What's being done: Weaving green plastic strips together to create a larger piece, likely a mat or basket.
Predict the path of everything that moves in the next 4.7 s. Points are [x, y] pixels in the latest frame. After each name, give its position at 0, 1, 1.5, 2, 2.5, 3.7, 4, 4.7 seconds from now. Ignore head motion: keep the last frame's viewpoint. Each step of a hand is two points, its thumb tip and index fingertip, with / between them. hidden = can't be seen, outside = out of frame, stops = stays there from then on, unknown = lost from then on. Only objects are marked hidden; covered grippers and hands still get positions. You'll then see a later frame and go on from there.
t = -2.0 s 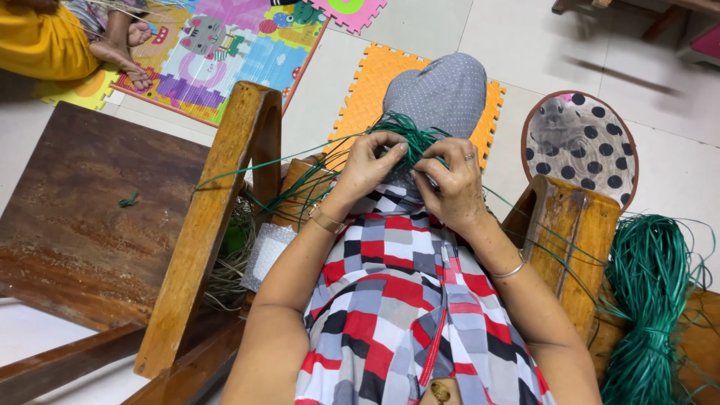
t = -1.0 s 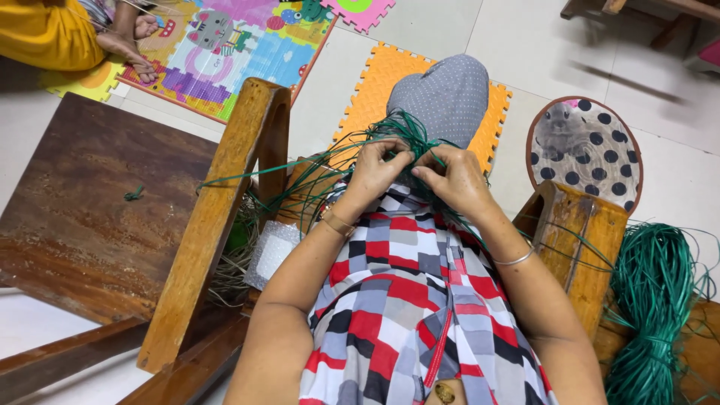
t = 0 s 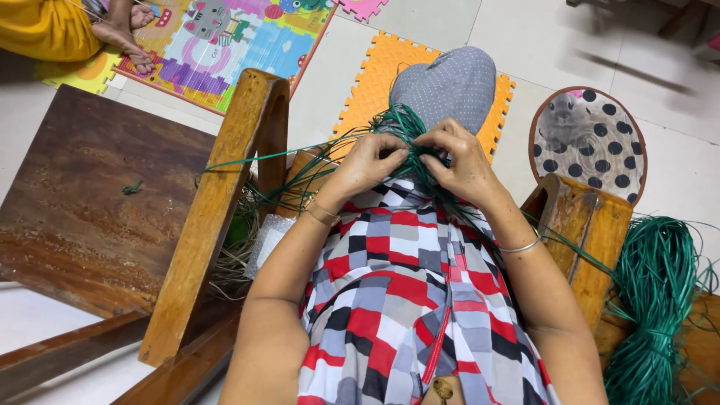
green plastic strip weaving: [412, 146] [415, 145] [422, 148] [412, 143] [424, 156] [407, 148] [401, 145] [406, 149]
right hand: [421, 159]/[414, 144] [425, 157]/[415, 143] [457, 123]/[458, 124] [488, 120]/[442, 140] [339, 217]/[349, 216] [423, 166]/[416, 151] [407, 153]/[401, 143] [413, 147]/[413, 144]

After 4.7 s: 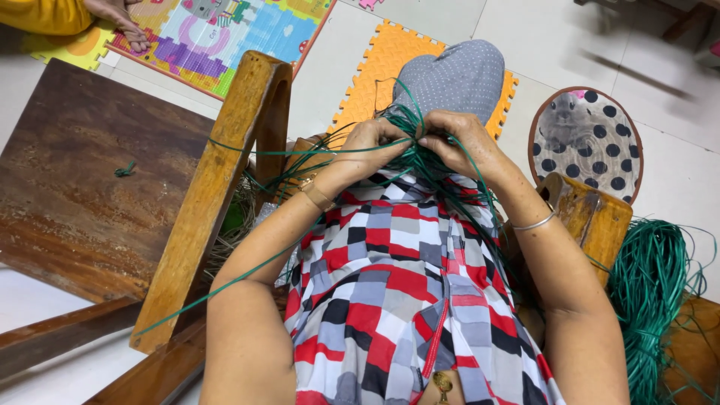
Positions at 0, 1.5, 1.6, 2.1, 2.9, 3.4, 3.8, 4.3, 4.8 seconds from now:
right hand: [422, 142]/[421, 139] [418, 139]/[412, 138] [412, 138]/[410, 137] outside [616, 206]/[640, 218] [423, 149]/[419, 140] [421, 149]/[413, 140] [418, 146]/[420, 142] [342, 207]/[347, 206]

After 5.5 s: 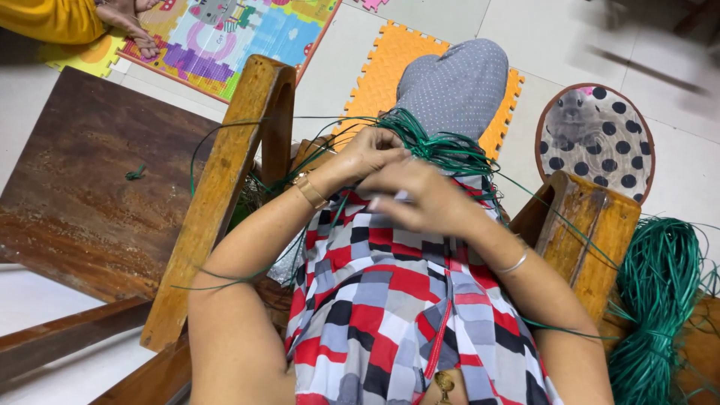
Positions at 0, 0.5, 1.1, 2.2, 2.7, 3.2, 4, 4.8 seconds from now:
left hand: [406, 157]/[405, 154] [407, 156]/[409, 154] [412, 162]/[414, 159] [413, 163]/[414, 163] [419, 164]/[413, 162] [420, 158]/[421, 160] [419, 156]/[423, 158] [415, 155]/[419, 157]
right hand: [375, 204]/[364, 192] [418, 175]/[426, 156] [430, 165]/[431, 169] [422, 155]/[425, 150] [422, 151]/[421, 146] [425, 151]/[428, 146] [429, 151]/[432, 152] [430, 157]/[429, 153]

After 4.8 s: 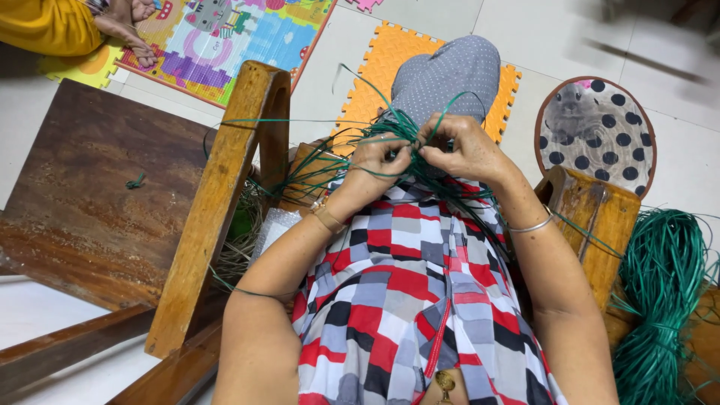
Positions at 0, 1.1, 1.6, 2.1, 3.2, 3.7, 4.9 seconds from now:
left hand: [407, 151]/[412, 153] [410, 147]/[404, 160] [409, 142]/[395, 162] [417, 151]/[406, 159] [386, 79]/[381, 74] [400, 176]/[402, 173] [96, 197]/[40, 318]
right hand: [422, 153]/[421, 148] [389, 169]/[390, 155] [563, 112]/[569, 107] [421, 165]/[420, 157] [417, 169]/[411, 154] stops

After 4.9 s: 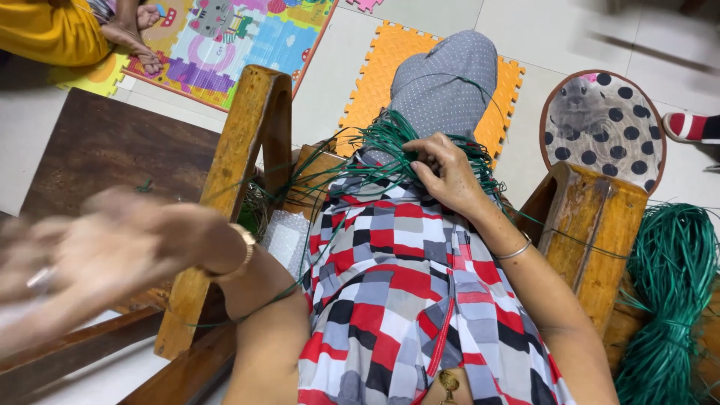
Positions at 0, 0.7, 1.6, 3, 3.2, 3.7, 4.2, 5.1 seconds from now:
green plastic strip weaving: [403, 151] [405, 143] [407, 145] [405, 144] [405, 143] [406, 160] [422, 171] [406, 139]
left hand: [94, 206]/[41, 325] [399, 156]/[398, 156] [397, 158]/[397, 159] [403, 161]/[401, 161] [399, 160]/[401, 159] [398, 168]/[396, 168] [405, 177]/[400, 179] [400, 144]/[400, 144]
right hand: [416, 165]/[406, 150] [413, 155]/[411, 139] [418, 170]/[418, 161] [410, 156]/[406, 142] [414, 155]/[415, 147] [421, 167]/[419, 170] [425, 173]/[423, 165] [426, 153]/[418, 148]

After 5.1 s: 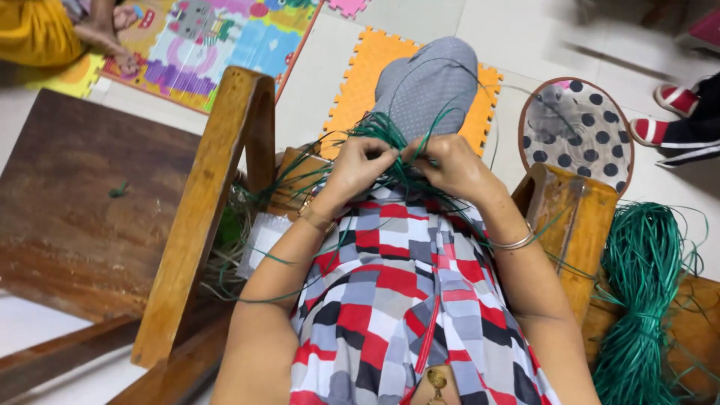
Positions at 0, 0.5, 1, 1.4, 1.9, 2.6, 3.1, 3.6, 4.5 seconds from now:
green plastic strip weaving: [399, 152] [402, 147] [407, 148] [404, 148] [406, 150] [400, 154] [406, 149] [411, 149] [413, 148]
left hand: [393, 156]/[393, 157] [393, 148]/[388, 150] [395, 149]/[389, 156] [391, 144]/[389, 150] [393, 146]/[387, 158] [395, 146]/[389, 158] [396, 151]/[389, 159] [402, 144]/[393, 156] [406, 159]/[390, 165]
right hand: [419, 166]/[411, 162] [392, 187]/[411, 137] [405, 176]/[410, 175] [412, 181]/[400, 172] [412, 187]/[405, 179] [413, 162]/[414, 159] [398, 193]/[406, 164] [573, 192]/[611, 123] [481, 146]/[473, 124]

